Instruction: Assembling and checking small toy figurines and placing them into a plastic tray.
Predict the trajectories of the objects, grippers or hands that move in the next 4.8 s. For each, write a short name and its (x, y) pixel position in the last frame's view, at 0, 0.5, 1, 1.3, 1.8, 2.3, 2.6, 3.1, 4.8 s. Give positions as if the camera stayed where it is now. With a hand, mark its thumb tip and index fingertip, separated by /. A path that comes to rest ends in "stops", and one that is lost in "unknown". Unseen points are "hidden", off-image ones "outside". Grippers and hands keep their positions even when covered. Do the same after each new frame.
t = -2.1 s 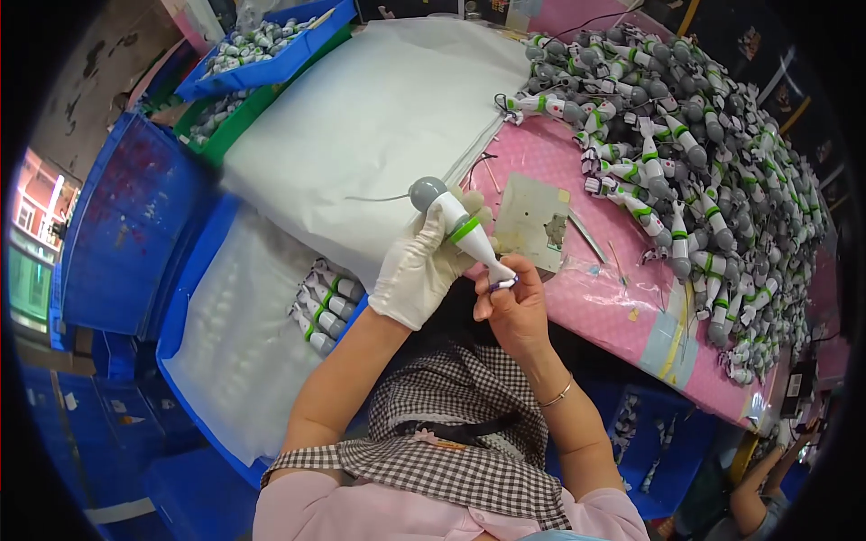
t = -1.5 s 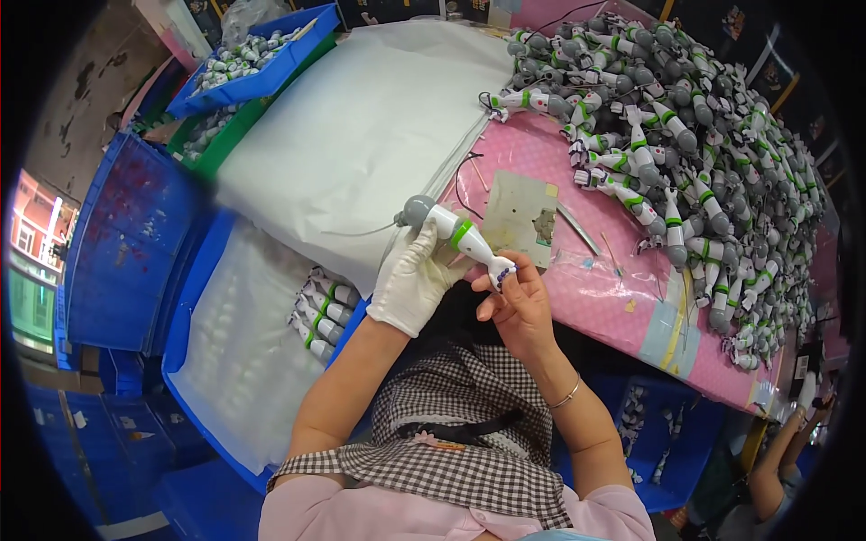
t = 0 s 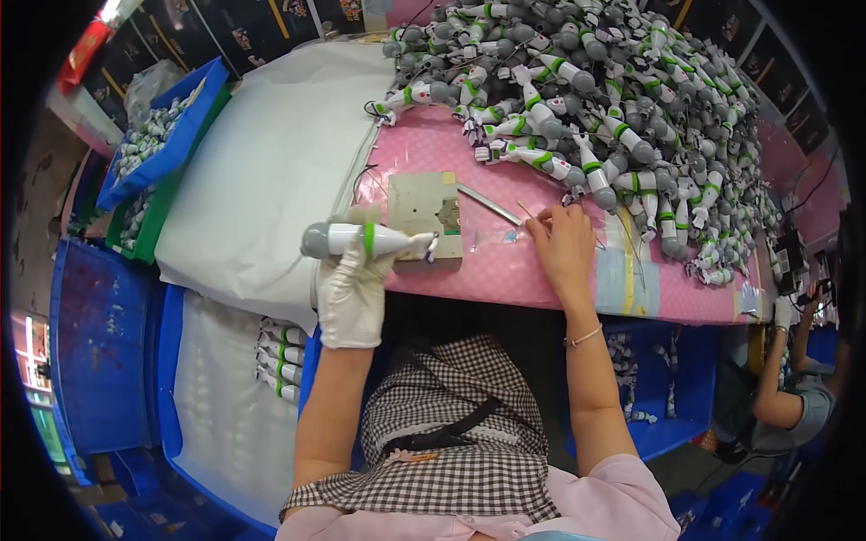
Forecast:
white and green toy arm with grey ball joint: (368, 241) (393, 239) (395, 240) (394, 239) (385, 253) (428, 317) (434, 318) (426, 279) (284, 503)
thin wooden pick: (526, 212) (417, 228) (411, 236) (417, 234) hidden hidden hidden hidden hidden
left hand: (357, 239)/(349, 220) (391, 236)/(381, 234) (397, 236)/(387, 236) (391, 234)/(382, 233) (339, 213)/(391, 195) (398, 267)/(452, 277) (451, 298)/(454, 300) (421, 246)/(436, 249) (301, 517)/(302, 515)
right hand: (539, 220)/(547, 218) (428, 252)/(428, 238) (421, 252)/(421, 240) (424, 250)/(423, 239) (510, 197)/(511, 192) (499, 199)/(480, 194) (483, 210)/(471, 214) (469, 220)/(472, 237) (509, 64)/(493, 69)

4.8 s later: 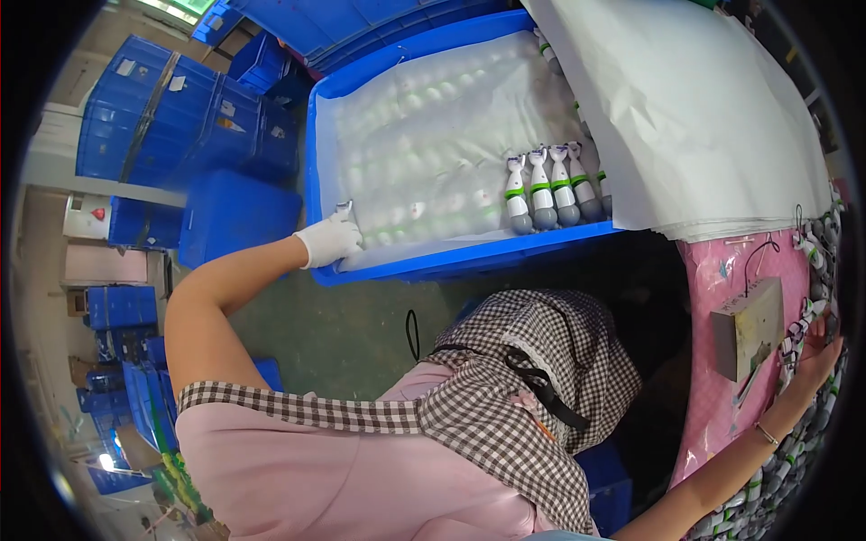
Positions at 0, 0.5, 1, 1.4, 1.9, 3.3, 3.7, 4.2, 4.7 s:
white and green toy arm with grey ball joint: (344, 219) hidden hidden hidden hidden hidden (363, 217) stops
white and green toy arm with grey ball joint: hidden (809, 308) (799, 316) (788, 324) (770, 336) (665, 380) (676, 368) (709, 345) (711, 346)
left hand: (346, 251)/(350, 251) (386, 219)/(392, 207) (727, 306)/(762, 273) (780, 312)/(787, 299) (777, 320)/(776, 323) (709, 357)/(686, 389) (730, 336)/(709, 387) (750, 347)/(738, 354) (748, 341)/(740, 352)
right hand: (835, 325)/(829, 308) (817, 338)/(809, 322) (748, 299)/(757, 291) (756, 375)/(762, 350) (717, 375)/(743, 361) (749, 395)/(747, 380) (749, 358)/(743, 352) (749, 352)/(739, 355) (760, 357)/(750, 356)

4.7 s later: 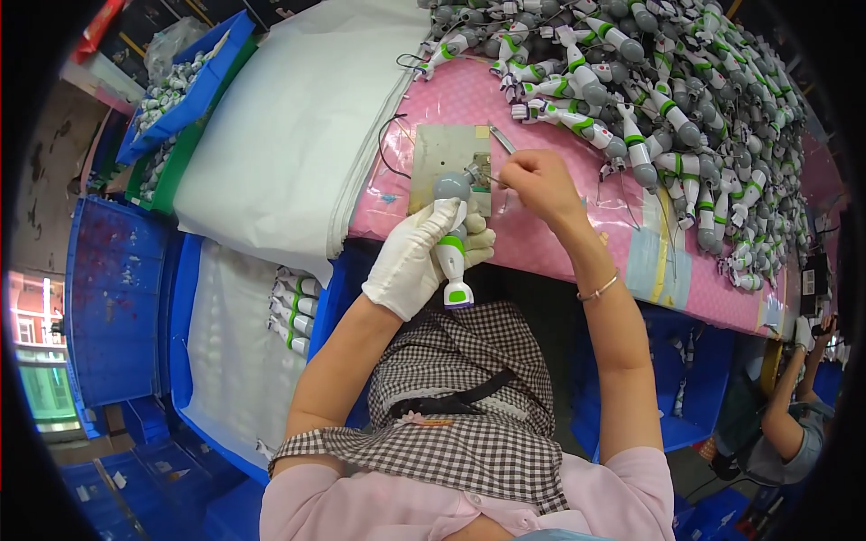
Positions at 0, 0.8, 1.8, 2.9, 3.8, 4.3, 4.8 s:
white and green toy arm with grey ball joint: (452, 241) (379, 232) (417, 202) (254, 291) hidden hidden (257, 260)
white and green toy arm with grey ball joint: (582, 126) (582, 126) (582, 126) hidden hidden (564, 115) (591, 122)
thin wooden pick: hidden (549, 184) (433, 207) hidden hidden (547, 181) (547, 181)
left hand: (447, 203)/(468, 207) (345, 211)/(377, 187) (414, 202)/(404, 195) (238, 264)/(265, 248) (274, 262)/(278, 250) (250, 273)/(240, 260) (460, 237)/(475, 227)
right hand: (506, 164)/(504, 176) (563, 180)/(565, 169) (451, 224)/(448, 212) (555, 173)/(557, 159) (583, 175)/(589, 159) (581, 135)/(584, 119) (619, 151)/(617, 136)

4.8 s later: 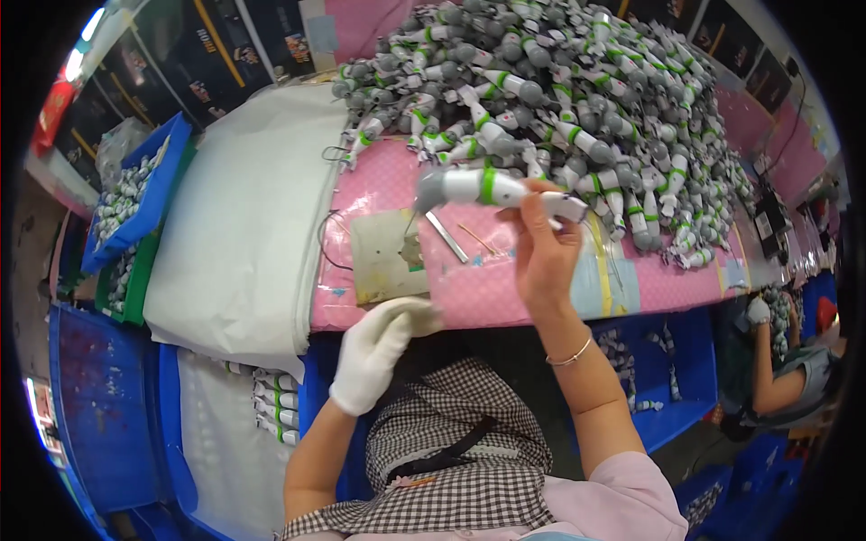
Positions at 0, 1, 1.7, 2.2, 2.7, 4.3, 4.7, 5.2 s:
white and green toy arm with grey ball joint: (490, 188) (390, 305) (403, 340) (398, 321) (398, 322) hidden hidden hidden
white and green toy arm with grey ball joint: (467, 150) (467, 150) (467, 150) (467, 150) (467, 150) (470, 173) (473, 166) (415, 246)
left hand: (403, 318)/(417, 304) (349, 267)/(397, 260) (414, 315)/(424, 317) (395, 291)/(409, 294) (387, 290)/(406, 292) (316, 289)/(319, 248) (424, 291)/(427, 268) (379, 230)/(398, 213)
right hand: (528, 200)/(523, 186) (448, 247)/(433, 250) (438, 244)/(433, 244) (438, 254)/(437, 252) (438, 245)/(441, 246) (485, 186)/(480, 177) (500, 189)/(505, 175) (494, 290)/(456, 259)

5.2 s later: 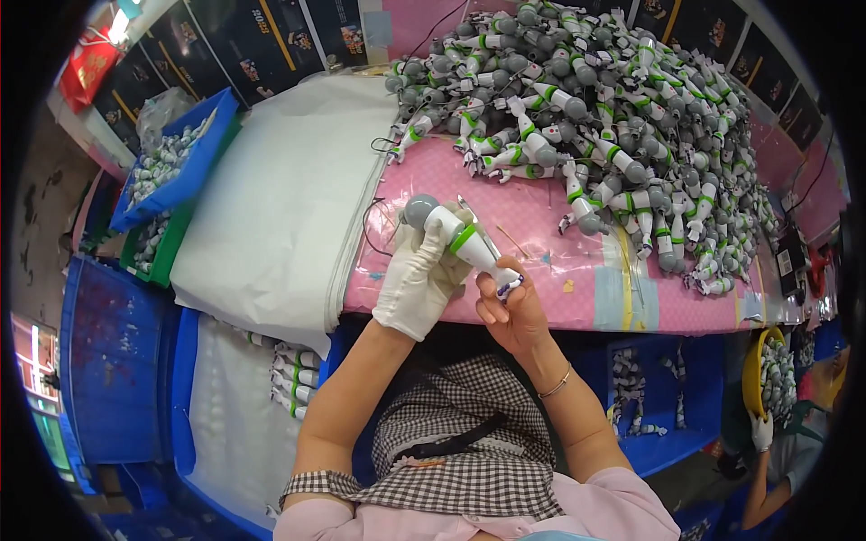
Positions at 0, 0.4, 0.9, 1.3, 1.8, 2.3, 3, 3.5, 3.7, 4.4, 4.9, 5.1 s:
white and green toy arm with grey ball joint: (461, 237) (429, 251) (422, 292) (429, 327) (425, 321) (426, 310) (423, 310) (424, 312) (426, 309) stops
left hand: (425, 221)/(443, 208) (389, 220)/(438, 211) (381, 241)/(439, 244) (408, 278)/(453, 289) (440, 297)/(443, 298) (429, 277)/(445, 280) (421, 273)/(442, 276) (425, 279)/(442, 282) (428, 278)/(443, 280) (425, 272)/(444, 269) (417, 272)/(445, 279) (428, 271)/(449, 275)
right hand: (524, 289)/(493, 256) (465, 313)/(461, 278) (496, 248)/(482, 244) (502, 240)/(490, 235) (472, 254)/(473, 250) (469, 251)/(475, 256) (471, 237)/(478, 241) (475, 247)/(479, 252) stops

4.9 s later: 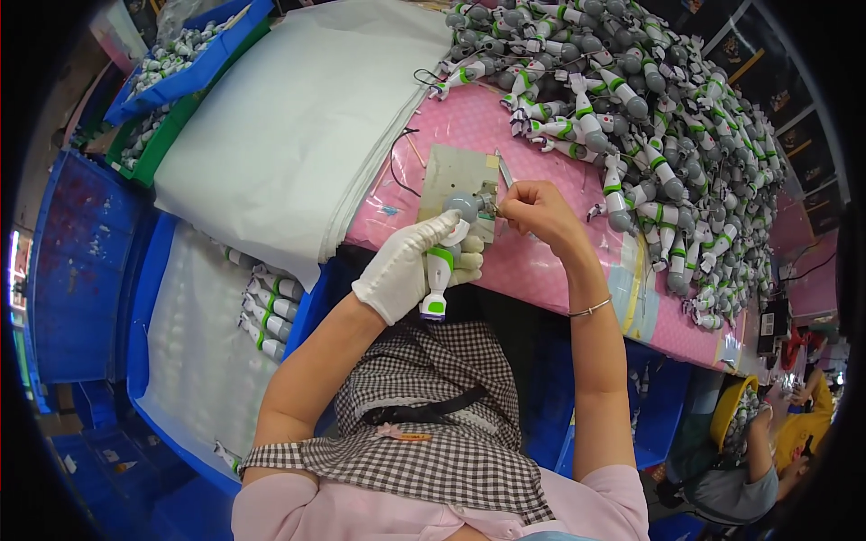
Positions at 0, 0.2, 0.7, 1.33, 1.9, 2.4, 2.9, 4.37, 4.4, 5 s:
white and green toy arm with grey ball joint: (442, 254) (445, 252) (317, 220) hidden hidden hidden hidden hidden hidden hidden
white and green toy arm with grey ball joint: (613, 189) (613, 189) hidden hidden (623, 200) (536, 199) (505, 201) (438, 250) (438, 250) (450, 248)
left hand: (448, 214)/(474, 229) (461, 216)/(478, 227) (309, 178)/(325, 180) (188, 125)/(192, 127) (467, 184)/(486, 162) (548, 163)/(547, 149) (480, 153)/(515, 154) (447, 210)/(466, 218) (448, 210)/(467, 218) (456, 211)/(473, 215)
right hand: (504, 208)/(506, 216) (505, 206)/(509, 214) (543, 198)/(539, 184) (546, 237)/(541, 233) (617, 221)/(635, 207) (595, 250)/(569, 224) (495, 284)/(509, 248) (492, 202)/(490, 216) (493, 201)/(492, 216) (499, 199)/(498, 215)

